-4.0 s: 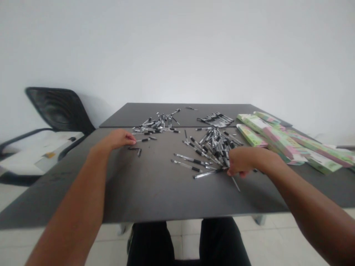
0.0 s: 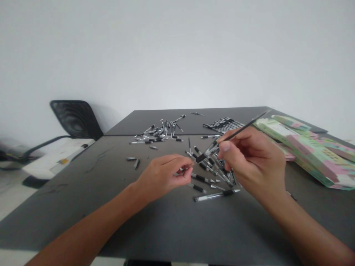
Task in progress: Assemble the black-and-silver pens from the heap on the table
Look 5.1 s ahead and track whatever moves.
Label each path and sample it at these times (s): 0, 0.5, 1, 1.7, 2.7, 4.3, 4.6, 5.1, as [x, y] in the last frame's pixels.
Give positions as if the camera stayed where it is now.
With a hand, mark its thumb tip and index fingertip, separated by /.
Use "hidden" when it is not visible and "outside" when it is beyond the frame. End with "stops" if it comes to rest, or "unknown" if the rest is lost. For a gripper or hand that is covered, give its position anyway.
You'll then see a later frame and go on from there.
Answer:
clear pen barrel with black grip: [190, 166] [172, 143] [129, 119] [132, 126] [134, 123] [157, 134] [181, 153] [187, 160]
thin black ink refill: [237, 133] [179, 124] [120, 100] [129, 111] [136, 114] hidden hidden hidden
left hand: [186, 167]/[190, 169] [171, 147]/[173, 146] [131, 124]/[132, 123] [136, 129]/[135, 126] [135, 122]/[137, 135] [158, 134]/[155, 147] [180, 154]/[171, 167] [186, 162]/[179, 174]
right hand: [220, 143]/[220, 146] [237, 120]/[229, 117] [215, 139]/[220, 140] [210, 144]/[214, 143] [226, 185]/[225, 184] [223, 182]/[223, 182] [212, 156]/[217, 158] [206, 154]/[204, 148]

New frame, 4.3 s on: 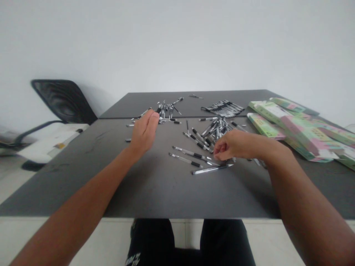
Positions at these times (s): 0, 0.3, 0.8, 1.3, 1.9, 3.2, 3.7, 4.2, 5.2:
clear pen barrel with black grip: [156, 113] [180, 131] [186, 137] [188, 140] stops
silver cone pen tip: hidden hidden [207, 129] [205, 129] [205, 133] [193, 126] stops
left hand: [157, 113]/[154, 126] [180, 131]/[171, 144] [186, 139]/[179, 150] [188, 141]/[180, 153] [190, 143]/[182, 154] [195, 143]/[192, 151] [196, 144]/[195, 152] [196, 144]/[199, 151] [196, 143]/[194, 156]
right hand: [218, 158]/[218, 159] [211, 132]/[215, 136] [206, 129]/[204, 125] [209, 130]/[201, 124] [208, 134]/[202, 129] [196, 127]/[184, 126] [194, 128]/[184, 126] [194, 129]/[177, 130] [195, 127]/[178, 128]

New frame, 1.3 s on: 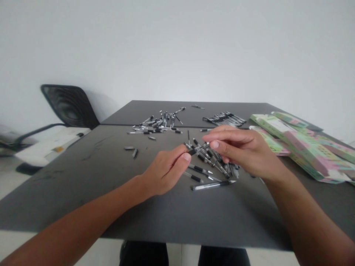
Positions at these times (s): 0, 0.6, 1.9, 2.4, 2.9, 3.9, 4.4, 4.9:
silver cone pen tip: [207, 144] [206, 148] [195, 140] [194, 142] [194, 142] stops
left hand: [189, 155]/[180, 167] [190, 156]/[181, 168] [196, 158]/[193, 165] [197, 159]/[195, 167] [197, 158]/[199, 166] [197, 157]/[195, 171] [196, 159]/[195, 172] [196, 157]/[197, 168]
right hand: [211, 146]/[203, 139] [210, 149]/[203, 143] [197, 141]/[185, 139] [195, 143]/[185, 139] [196, 143]/[177, 143] [196, 141]/[179, 141] [199, 141]/[180, 142] [197, 141]/[186, 140]

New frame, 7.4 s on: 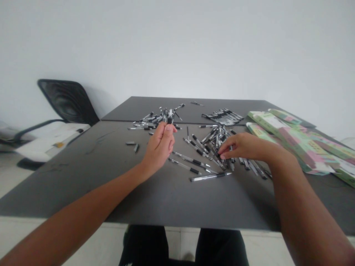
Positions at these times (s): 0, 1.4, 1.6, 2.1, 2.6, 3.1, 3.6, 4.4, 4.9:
clear pen barrel with black grip: [169, 123] [173, 126] [170, 123] [145, 107] [154, 111] [149, 109] [130, 102] [105, 92] [110, 92]
silver cone pen tip: [171, 113] [176, 117] [172, 113] [145, 96] [155, 102] [150, 98] [130, 91] [103, 81] [108, 82]
left hand: [171, 125]/[175, 133] [176, 128]/[179, 136] [171, 125]/[175, 133] [150, 108]/[154, 117] [157, 112]/[161, 121] [152, 110]/[157, 118] unknown
right hand: [222, 156]/[220, 155] [221, 154]/[218, 153] [218, 151]/[219, 152] [211, 141]/[227, 147] [208, 164]/[207, 165] [190, 161]/[189, 161] [197, 144]/[195, 144] [132, 151]/[141, 143] [143, 148]/[144, 145]

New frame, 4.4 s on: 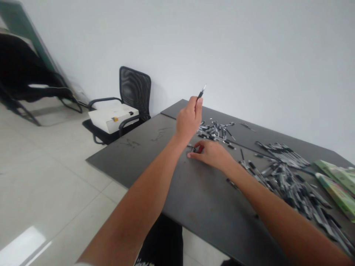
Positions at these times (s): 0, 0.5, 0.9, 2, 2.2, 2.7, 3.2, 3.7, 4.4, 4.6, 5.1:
clear pen barrel with black grip: [199, 98] [204, 99] [221, 106] [282, 174] [283, 173] [281, 173] [280, 170] [280, 167] [280, 154] [267, 148] [259, 146]
silver cone pen tip: [204, 89] [208, 90] [227, 97] hidden hidden hidden hidden hidden hidden hidden hidden
clear pen cap with black clip: [194, 151] [197, 153] [205, 151] [332, 167] [330, 168] [314, 170] [302, 166] [296, 162] [269, 145] [262, 144] [256, 143]
left hand: [200, 100]/[201, 106] [205, 102]/[205, 108] [224, 109]/[221, 116] [289, 182]/[278, 182] [289, 181]/[276, 181] [288, 179]/[275, 181] [279, 173]/[267, 176] [282, 172]/[268, 185] [277, 171]/[270, 170] [282, 173]/[273, 171] [281, 177]/[276, 174]
right hand: [190, 155]/[195, 149] [199, 155]/[197, 152] [209, 155]/[204, 153] [350, 164]/[324, 158] [345, 164]/[323, 159] [326, 168]/[314, 160] [316, 169]/[301, 157] [292, 173]/[274, 169] [271, 144]/[275, 150] [264, 149]/[267, 149] [260, 148]/[262, 146]

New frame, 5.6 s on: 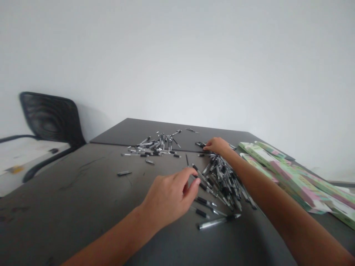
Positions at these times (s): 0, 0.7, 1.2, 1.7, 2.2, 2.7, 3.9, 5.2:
clear pen barrel with black grip: hidden hidden hidden hidden hidden [136, 148] [132, 138] [198, 173]
thin black ink refill: hidden hidden hidden hidden hidden hidden [148, 155] [259, 151]
left hand: [196, 182]/[197, 177] [191, 177]/[190, 176] [138, 152]/[137, 151] [134, 157]/[133, 151] [133, 156]/[132, 150] [135, 157]/[133, 150] [128, 141]/[130, 143] [193, 176]/[195, 176]
right hand: [206, 148]/[207, 145] [208, 143]/[211, 140] [215, 160]/[213, 159] [221, 162]/[218, 161] [218, 165]/[214, 163] [210, 171]/[209, 169] [153, 157]/[154, 158] [253, 150]/[241, 147]

